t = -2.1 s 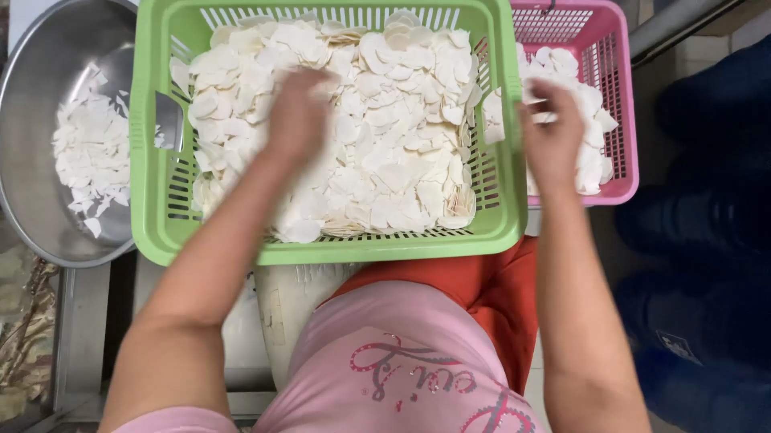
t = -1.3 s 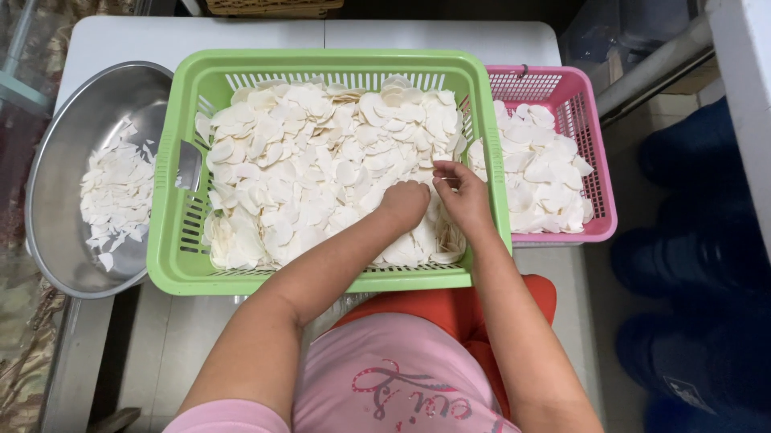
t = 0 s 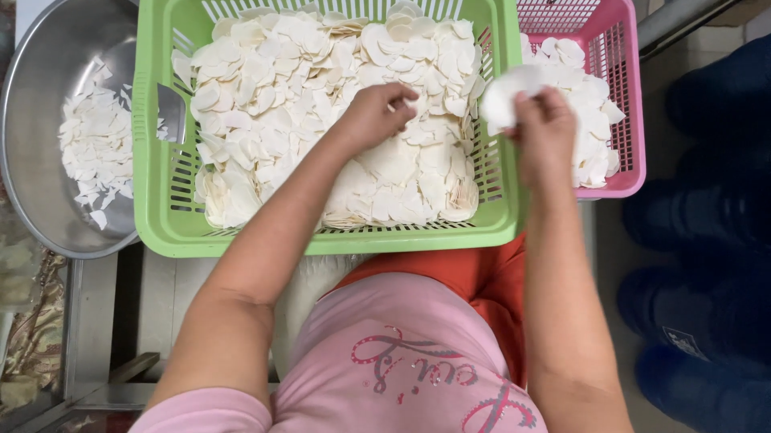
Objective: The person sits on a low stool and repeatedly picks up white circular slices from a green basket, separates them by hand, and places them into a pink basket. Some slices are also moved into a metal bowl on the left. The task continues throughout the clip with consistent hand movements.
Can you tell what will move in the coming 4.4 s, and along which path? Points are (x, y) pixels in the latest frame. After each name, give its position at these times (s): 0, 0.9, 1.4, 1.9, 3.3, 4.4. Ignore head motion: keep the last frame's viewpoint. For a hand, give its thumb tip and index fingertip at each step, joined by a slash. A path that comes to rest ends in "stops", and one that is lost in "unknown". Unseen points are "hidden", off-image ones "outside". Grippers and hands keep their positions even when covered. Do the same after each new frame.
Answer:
bunch of white slices: hidden hidden hidden hidden (429, 118) (474, 99)
left hand: (411, 116)/(414, 104) (387, 165)/(405, 164) (386, 161)/(407, 163) (396, 150)/(415, 148) (419, 118)/(415, 97) (450, 70)/(450, 43)
right hand: (521, 96)/(523, 93) (473, 118)/(476, 96) (465, 126)/(471, 99) (462, 129)/(468, 101) (464, 119)/(466, 114) (478, 112)/(473, 93)

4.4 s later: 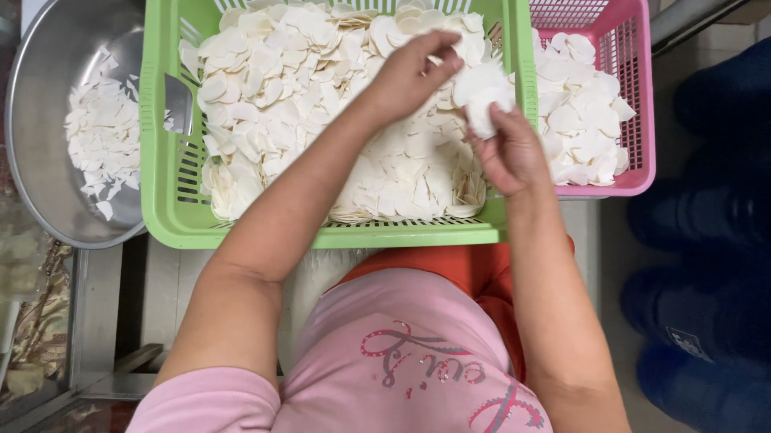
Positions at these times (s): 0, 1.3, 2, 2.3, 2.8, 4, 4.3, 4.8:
left hand: (461, 63)/(461, 37) (423, 132)/(433, 127) (451, 116)/(461, 103) (451, 125)/(461, 102) (455, 91)/(457, 96) (246, 99)/(258, 54) (392, 182)/(400, 177) (406, 204)/(402, 186)
right hand: (487, 107)/(483, 88) (481, 107)/(485, 87) (474, 115)/(479, 101) (474, 118)/(479, 101) (464, 125)/(481, 103) (486, 111)/(479, 94) (420, 198)/(421, 175) (419, 210)/(419, 178)

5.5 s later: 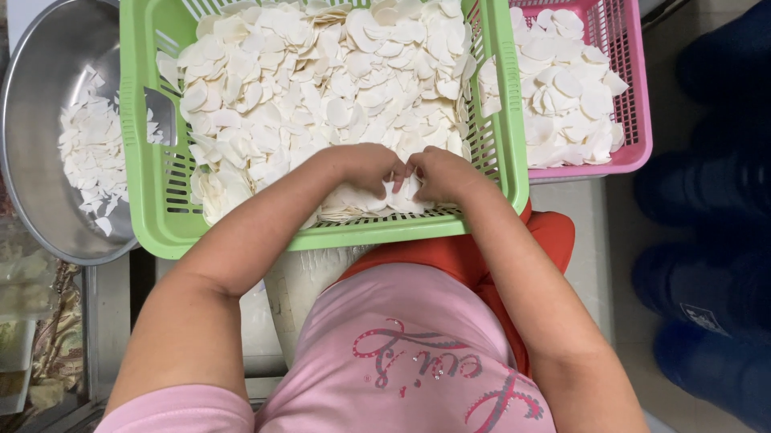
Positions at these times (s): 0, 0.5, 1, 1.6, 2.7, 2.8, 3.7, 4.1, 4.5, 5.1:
stack of white round slices: (404, 189) (412, 119) (410, 105) (418, 113) (441, 106) (440, 107) (432, 117) (428, 119) (446, 106) (579, 90)
small white slice fragment: hidden hidden hidden hidden hidden hidden hidden (402, 90) (163, 46) hidden
left hand: (382, 197)/(394, 191) (407, 108)/(407, 95) (420, 111)/(408, 82) (404, 109)/(415, 85) (429, 99)/(425, 73) (442, 98)/(429, 68) (430, 102)/(422, 94) (419, 92)/(420, 91) (168, 64)/(155, 29) (374, 133)/(386, 117)
right hand: (419, 201)/(411, 179) (419, 139)/(417, 110) (424, 125)/(427, 93) (417, 136)/(431, 89) (431, 120)/(445, 78) (431, 121)/(443, 79) (425, 130)/(435, 83) (424, 136)/(434, 86) (443, 110)/(449, 76) (589, 91)/(605, 73)

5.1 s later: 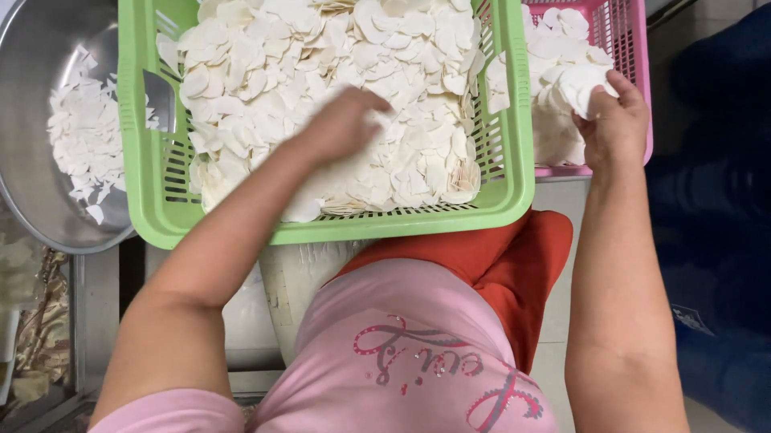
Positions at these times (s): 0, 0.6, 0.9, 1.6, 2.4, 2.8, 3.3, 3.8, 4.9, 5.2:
bunch of white slices: hidden hidden hidden (418, 189) (429, 118) (434, 111) (441, 104) (449, 115) (463, 103) (469, 106)
left hand: (378, 126)/(390, 110) (403, 187)/(414, 174) (397, 201)/(409, 183) (398, 196)/(412, 188) (430, 128)/(430, 100) (422, 97)/(430, 86) (441, 94)/(428, 79) (444, 97)/(456, 93) (444, 76)/(461, 66) (449, 107)/(471, 74)
right hand: (593, 90)/(609, 73) (490, 112)/(489, 93) (452, 181)/(423, 162) (431, 190)/(428, 174) (461, 118)/(448, 99) (467, 108)/(469, 93) (465, 110)/(464, 96) (475, 99)/(466, 101) (491, 93)/(475, 85) (498, 91)/(479, 85)

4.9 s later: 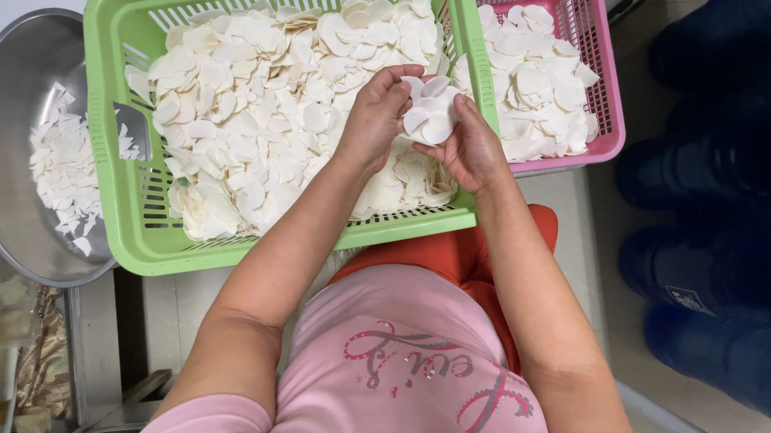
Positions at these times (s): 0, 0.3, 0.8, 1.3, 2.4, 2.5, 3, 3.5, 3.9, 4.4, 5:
bunch of white slices: (429, 109) (436, 111) (462, 92) (550, 84) hidden hidden hidden hidden hidden hidden hidden
bunch of white round slices: hidden hidden hidden hidden hidden hidden (409, 117) (422, 123) (425, 120) (552, 75) hidden
left hand: (406, 85)/(423, 73) (415, 114)/(432, 81) (447, 107)/(481, 76) (388, 134)/(401, 125) (393, 141)/(408, 139) (396, 126)/(400, 138) (404, 115)/(407, 93) (419, 113)/(418, 98) (416, 100)/(427, 90) (387, 140)/(387, 144) (381, 159)/(389, 149)
right hand: (456, 97)/(441, 90) (462, 94)/(445, 90) (478, 83)/(444, 75) (571, 82)/(563, 80) (493, 97)/(500, 74) (479, 99)/(484, 76) (421, 122)/(424, 103) (440, 118)/(433, 110) (436, 118)/(430, 108) (547, 79)/(563, 63) (466, 94)/(474, 66)

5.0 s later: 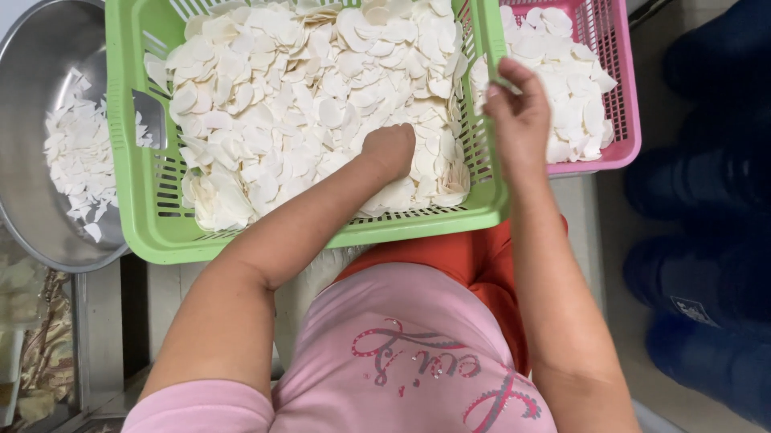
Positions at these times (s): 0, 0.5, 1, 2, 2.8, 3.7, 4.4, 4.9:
bunch of white slices: hidden (403, 105) (411, 106) (419, 107) (421, 110) (423, 117) (449, 105) (580, 82)
broken white slice: hidden hidden hidden (384, 113) (373, 104) (377, 80) (273, 45) (85, 78)
left hand: (394, 157)/(403, 147) (384, 103)/(389, 75) (403, 110)/(401, 87) (391, 98)/(399, 90) (396, 99)/(392, 90) (374, 69)/(388, 54) (284, 49)/(283, 34) (89, 87)/(75, 67)
right hand: (487, 95)/(497, 66) (420, 109)/(428, 86) (415, 113)/(430, 89) (424, 108)/(434, 97) (426, 108)/(433, 99) (429, 111)/(428, 99) (465, 97)/(447, 89) (634, 72)/(624, 73)

